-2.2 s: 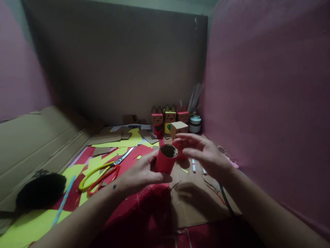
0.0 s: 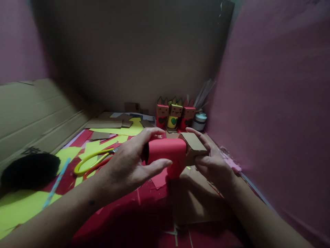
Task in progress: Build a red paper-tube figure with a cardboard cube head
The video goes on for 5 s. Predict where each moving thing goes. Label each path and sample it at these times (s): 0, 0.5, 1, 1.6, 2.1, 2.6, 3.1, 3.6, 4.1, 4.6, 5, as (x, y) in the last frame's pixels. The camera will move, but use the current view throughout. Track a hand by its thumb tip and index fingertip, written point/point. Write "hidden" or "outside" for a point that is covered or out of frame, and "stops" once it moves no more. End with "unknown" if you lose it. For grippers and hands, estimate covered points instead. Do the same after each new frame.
red paper tube: (166, 152) (173, 164) (168, 159) (167, 150) (168, 150) (168, 150) (167, 150) (164, 151) (148, 129) (148, 130) (148, 132)
red tube figure with cardboard cube head: (189, 154) (199, 153) (192, 156) (186, 168) (186, 168) (187, 166) (189, 159) (190, 155) (184, 131) (176, 128) (178, 131)
left hand: (170, 158)/(165, 136) (169, 174)/(173, 150) (171, 167)/(168, 144) (175, 153)/(165, 145) (174, 141)/(165, 145) (166, 133)/(166, 138) (162, 138)/(163, 133) (170, 158)/(165, 141) (156, 135)/(152, 125) stops
right hand: (192, 162)/(187, 130) (191, 176)/(193, 128) (186, 169)/(188, 131) (186, 155)/(182, 135) (186, 151)/(184, 136) (186, 153)/(186, 134) (181, 160)/(188, 130) (182, 162)/(188, 133) (174, 130)/(188, 114) (167, 123)/(179, 113) (172, 125)/(180, 115)

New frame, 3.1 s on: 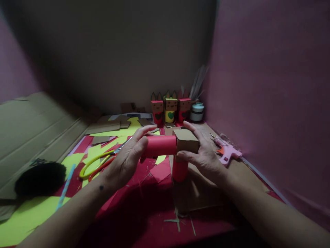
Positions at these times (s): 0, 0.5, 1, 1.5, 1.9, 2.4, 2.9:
red paper tube: (160, 145) (158, 146) (139, 127) (139, 129) (140, 130) (163, 147) (287, 185)
red tube figure with cardboard cube head: (184, 152) (184, 148) (177, 124) (172, 122) (174, 124) (176, 122) (176, 122)
left hand: (151, 134)/(156, 129) (163, 153)/(159, 136) (147, 132)/(143, 122) (145, 132)/(143, 124) (146, 133)/(144, 124) (156, 148)/(167, 146) (214, 155)/(207, 153)
right hand: (174, 153)/(181, 122) (176, 156)/(181, 125) (166, 125)/(180, 107) (162, 118)/(173, 106) (167, 119)/(175, 108) (168, 163)/(168, 127) (259, 189)/(258, 170)

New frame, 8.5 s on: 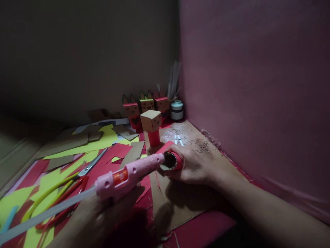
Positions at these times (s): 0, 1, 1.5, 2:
left hand: (145, 187)/(153, 160) (140, 185)/(148, 158) (142, 181)/(149, 157) (140, 181)/(147, 154)

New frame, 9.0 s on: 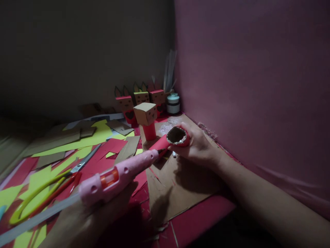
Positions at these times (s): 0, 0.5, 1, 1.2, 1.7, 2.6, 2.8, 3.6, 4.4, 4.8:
red paper tube: (179, 136) (304, 106) (253, 164) (229, 162) (207, 160) (151, 179) (112, 157) (100, 152) (74, 162) (79, 164)
red tube figure with cardboard cube head: (147, 121) (147, 121) (147, 121) (147, 121) (147, 121) (147, 121) (147, 121) (149, 111) (137, 151) (136, 153)
right hand: (171, 146)/(174, 139) (260, 114)/(268, 104) (231, 167)/(232, 153) (215, 166)/(215, 152) (199, 173)/(187, 149) (161, 207)/(141, 166) (160, 134)/(162, 123) (148, 115)/(151, 95) (140, 157)/(135, 129) (138, 163)/(133, 133)

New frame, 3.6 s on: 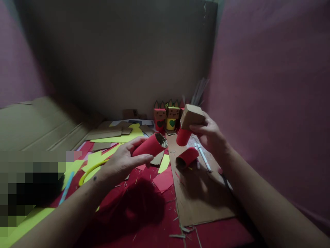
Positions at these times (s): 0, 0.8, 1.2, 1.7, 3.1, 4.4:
red paper tube: (150, 147) (143, 149) (146, 152) (149, 155) (163, 175) (160, 174)
red tube figure with cardboard cube head: (189, 124) (180, 153) (177, 154) (178, 154) (186, 155) (183, 153)
left hand: (154, 156)/(156, 145) (152, 155)/(147, 146) (154, 158)/(149, 148) (157, 162)/(153, 151) (160, 184)/(162, 158) (162, 180)/(171, 160)
right hand: (189, 127)/(190, 113) (183, 157)/(177, 136) (180, 162)/(174, 139) (179, 164)/(173, 138) (194, 169)/(181, 139) (182, 154)/(173, 148)

